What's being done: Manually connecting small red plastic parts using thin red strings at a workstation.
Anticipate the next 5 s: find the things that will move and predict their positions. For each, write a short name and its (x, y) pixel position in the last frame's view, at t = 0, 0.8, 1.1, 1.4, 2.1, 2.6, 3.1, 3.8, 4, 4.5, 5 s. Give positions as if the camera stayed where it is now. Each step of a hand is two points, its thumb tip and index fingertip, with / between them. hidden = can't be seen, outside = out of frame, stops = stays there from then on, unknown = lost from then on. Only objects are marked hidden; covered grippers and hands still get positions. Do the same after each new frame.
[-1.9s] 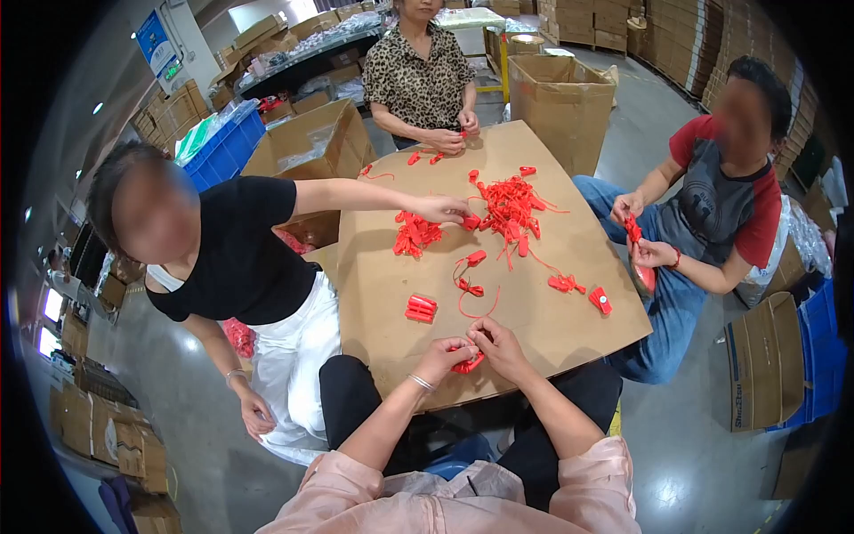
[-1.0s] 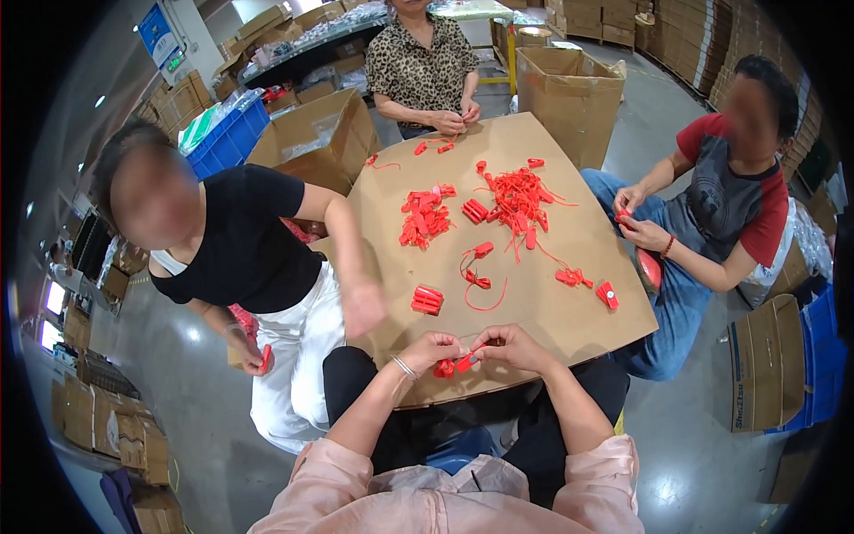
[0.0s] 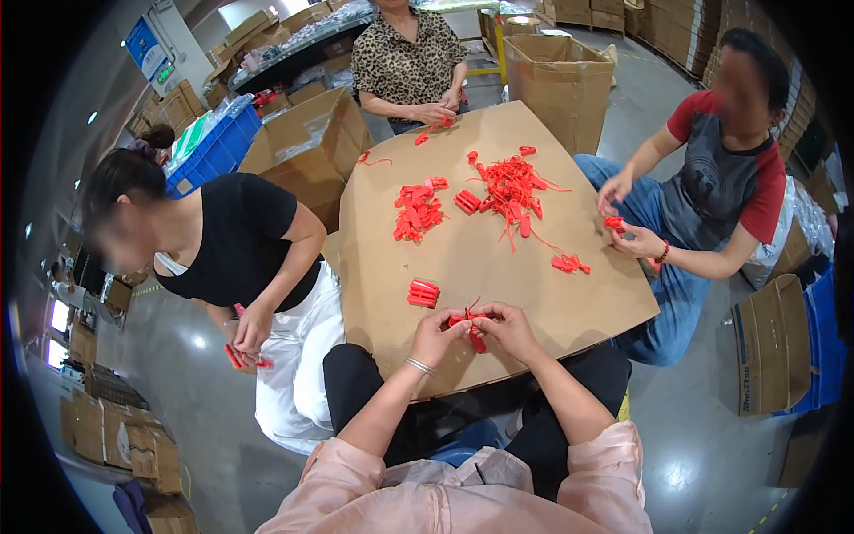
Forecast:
tangled bunch of red strings and plastic parts: (511, 194) (511, 194) (511, 194) (511, 194) (511, 194) (500, 202) (492, 237) (544, 259) (551, 273) (562, 277) (562, 277)
left hand: (466, 324)/(463, 317) (449, 329)/(445, 325) (457, 334)/(454, 329) (460, 337)/(459, 334) (428, 297)/(428, 292) (424, 330)/(427, 327) (455, 328)/(457, 323) (491, 292)/(481, 276) (469, 281)/(463, 268) (449, 270)/(450, 250) (432, 336)/(432, 332)
right hand: (477, 319)/(474, 313) (478, 323)/(480, 311) (476, 324)/(475, 317) (473, 326)/(472, 322) (496, 277)/(502, 260) (503, 288)/(501, 280) (498, 281)/(495, 269) (538, 262)/(533, 248) (503, 295)/(492, 290) (520, 278)/(518, 272) (513, 241)/(512, 244)

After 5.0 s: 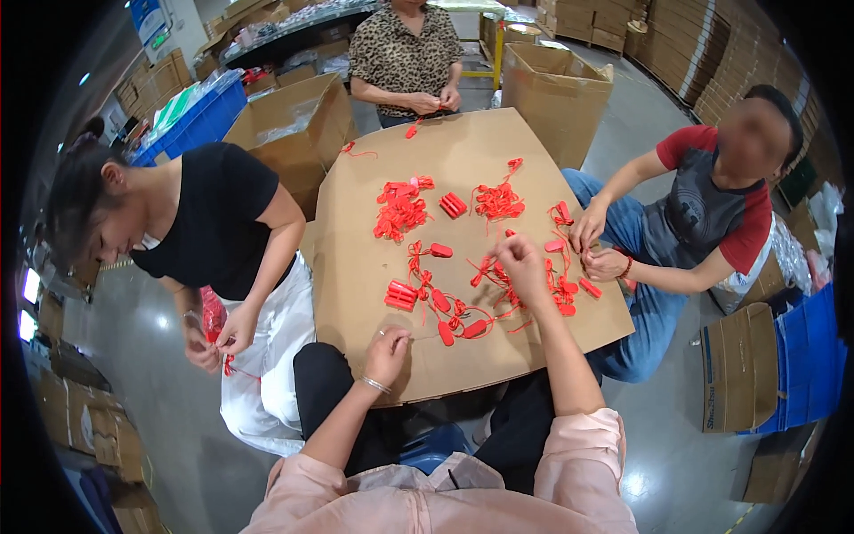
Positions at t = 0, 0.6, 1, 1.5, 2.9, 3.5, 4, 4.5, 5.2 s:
red corded plastic assembly: (491, 271) (494, 241) (424, 308) (439, 337) (415, 342) (415, 342) (415, 349) stops
left hand: (406, 340)/(407, 336) (404, 303)/(391, 291) (397, 300)/(390, 293) (399, 308)/(398, 299) (398, 345)/(407, 336) (399, 337)/(405, 342) (405, 344)/(410, 347) (408, 354)/(410, 344) (411, 363)/(416, 350)
right hand: (498, 251)/(497, 254) (531, 167)/(521, 151) (421, 279)/(412, 277) (437, 322)/(436, 319) (427, 330)/(428, 329) (423, 341)/(422, 333) (416, 347)/(418, 343) (423, 349)/(424, 343) (417, 354)/(422, 348)

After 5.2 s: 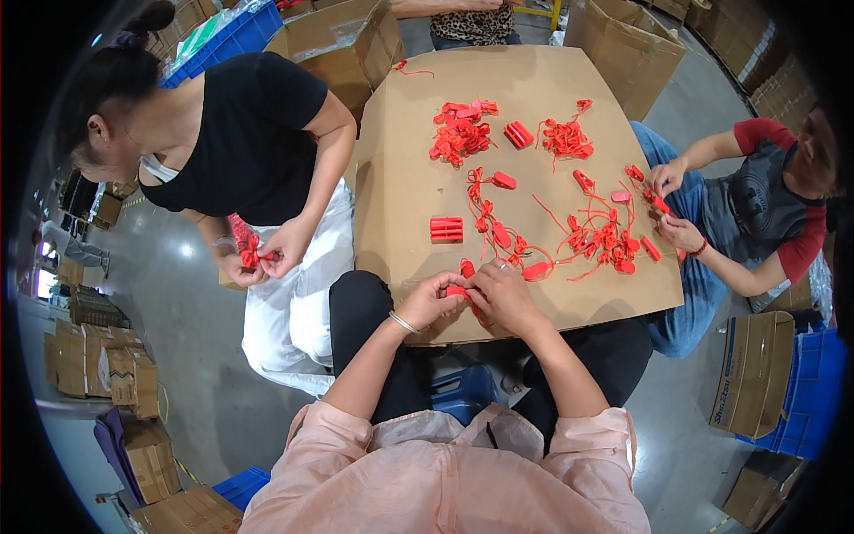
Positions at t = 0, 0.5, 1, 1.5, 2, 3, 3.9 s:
red corded plastic assembly: (463, 286) (476, 281) (494, 267) (468, 283) (481, 286) (485, 270) (477, 274)
left hand: (461, 300)/(467, 286) (468, 280)/(473, 268) (483, 264)/(484, 265) (473, 253)/(479, 258) (477, 272)/(482, 275) (473, 239)/(475, 246) (479, 250)/(482, 252)
right hand: (472, 292)/(477, 286) (486, 270)/(489, 269) (527, 238)/(520, 239) (485, 271)/(483, 264) (494, 253)/(491, 253) (493, 259)/(497, 256) (493, 265)/(497, 258)

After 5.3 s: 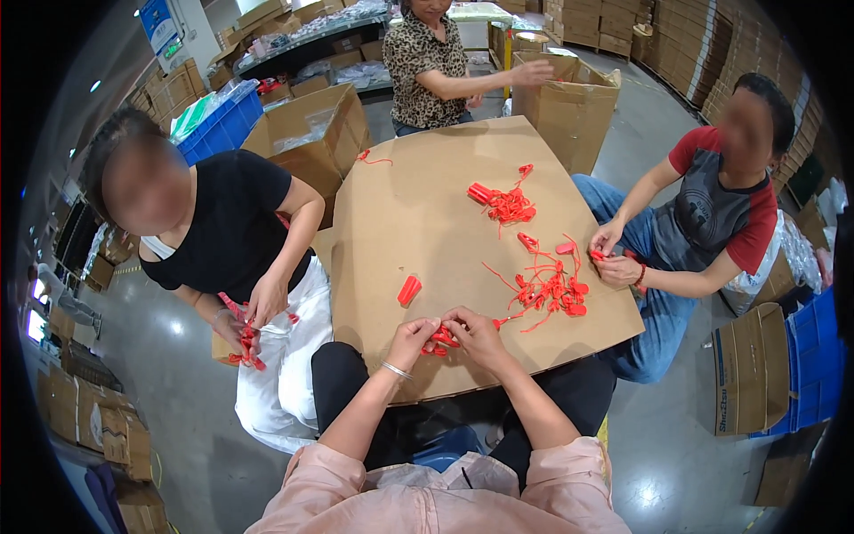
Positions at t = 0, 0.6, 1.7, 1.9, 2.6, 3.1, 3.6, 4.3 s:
red corded plastic assembly: (439, 339) (432, 334) (436, 347) (434, 351) (445, 325) (449, 326) (465, 302) (440, 326)
left hand: (438, 326)/(441, 330) (420, 317)/(423, 323) (444, 324)/(441, 332) (441, 334)/(439, 343) (439, 329)/(441, 319) (442, 317)/(445, 312) (461, 299)/(458, 282) (428, 322)/(430, 319)
right hand: (450, 324)/(447, 320) (441, 327)/(436, 321) (459, 328)/(452, 326) (461, 334)/(455, 332) (468, 302)/(465, 299) (459, 310)/(458, 305) (473, 301)/(469, 289) (456, 324)/(457, 326)

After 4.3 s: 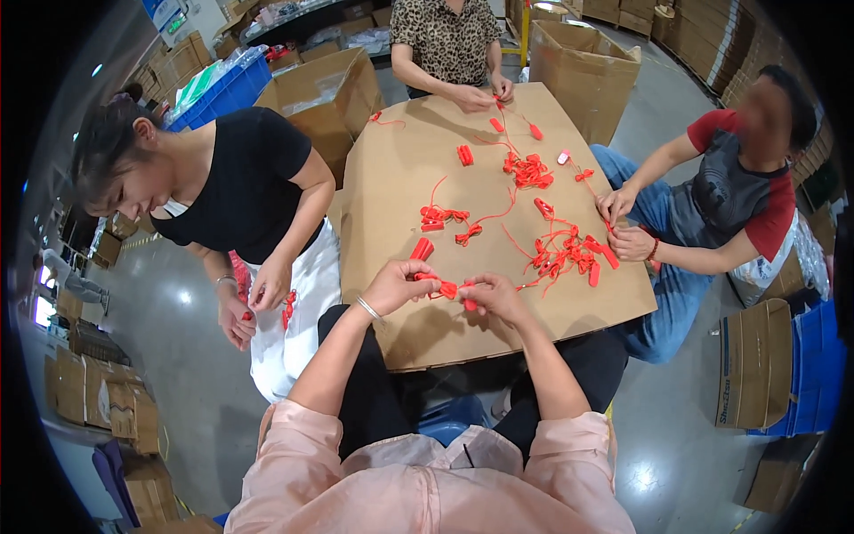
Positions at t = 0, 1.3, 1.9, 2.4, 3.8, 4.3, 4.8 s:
red corded plastic assembly: (448, 290) (448, 267) stops
red string with plastic end pieces: (468, 234) (468, 234) (468, 234) (476, 209) (508, 194) (485, 214) (481, 219)
red string with plastic end pieces: (440, 216) (440, 216) (440, 216) (440, 216) (490, 239) (482, 232) (476, 240)
small red plastic cover: (422, 250) (422, 250) (421, 249) (414, 250) (483, 230) (469, 217) (456, 220)
left hand: (436, 285)/(438, 282) (444, 272)/(446, 270) (424, 256)/(414, 246) (418, 256)/(406, 256) (496, 244)/(496, 248) (484, 236)/(488, 232) (475, 233)/(475, 232)
right hand: (465, 288)/(466, 291) (515, 242)/(517, 238) (515, 204)/(518, 201) (515, 163)/(513, 167) (575, 125)/(569, 118) (631, 116)/(626, 107) (625, 120)/(620, 113)

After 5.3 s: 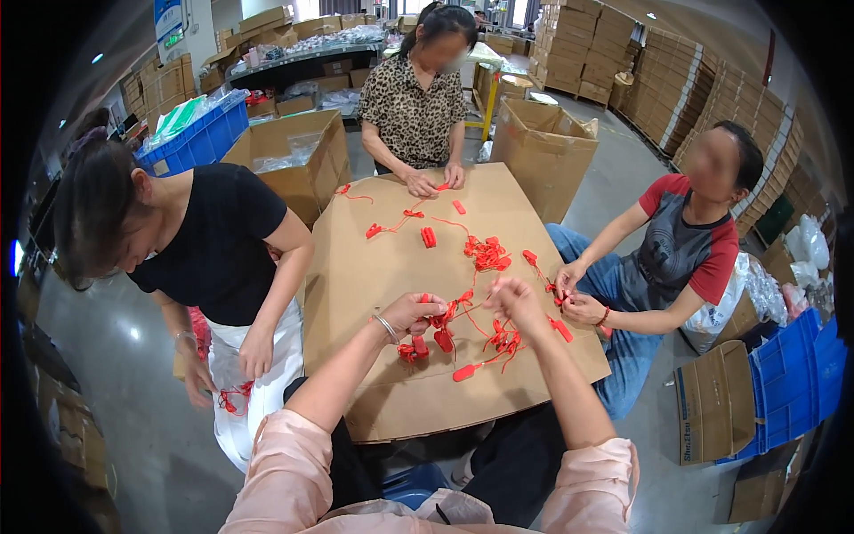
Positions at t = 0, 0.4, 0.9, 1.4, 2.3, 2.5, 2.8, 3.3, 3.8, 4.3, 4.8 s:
red string with plastic end pieces: (448, 316) (446, 334) (465, 340) (470, 360) (462, 385) (433, 380) (404, 373) stops
red string with plastic end pieces: (442, 327) (436, 339) (454, 350) (453, 327) (409, 296) stops
small red plastic cover: (426, 299) (425, 306) (448, 325) (438, 318) (406, 336) (404, 380) (400, 388) (401, 397) (404, 399) (401, 390) (398, 380)
left hand: (444, 310)/(443, 311) (441, 312)/(442, 313) (461, 335)/(461, 335) (452, 323)/(451, 327) (415, 337)/(411, 337) (403, 381)/(406, 378) (397, 391)/(402, 385) (398, 399)/(406, 388) (405, 400)/(415, 392) (404, 396)/(411, 387) (405, 384)/(412, 372)
right hand: (495, 288)/(493, 287) (460, 315)/(458, 313) (474, 313)/(471, 311) (490, 312)/(490, 308) (458, 350)/(451, 342) (415, 366)/(412, 360) (418, 383)/(415, 379) (417, 396)/(421, 393) (417, 398)/(421, 394) (411, 402)/(413, 397) (414, 393)/(415, 390)

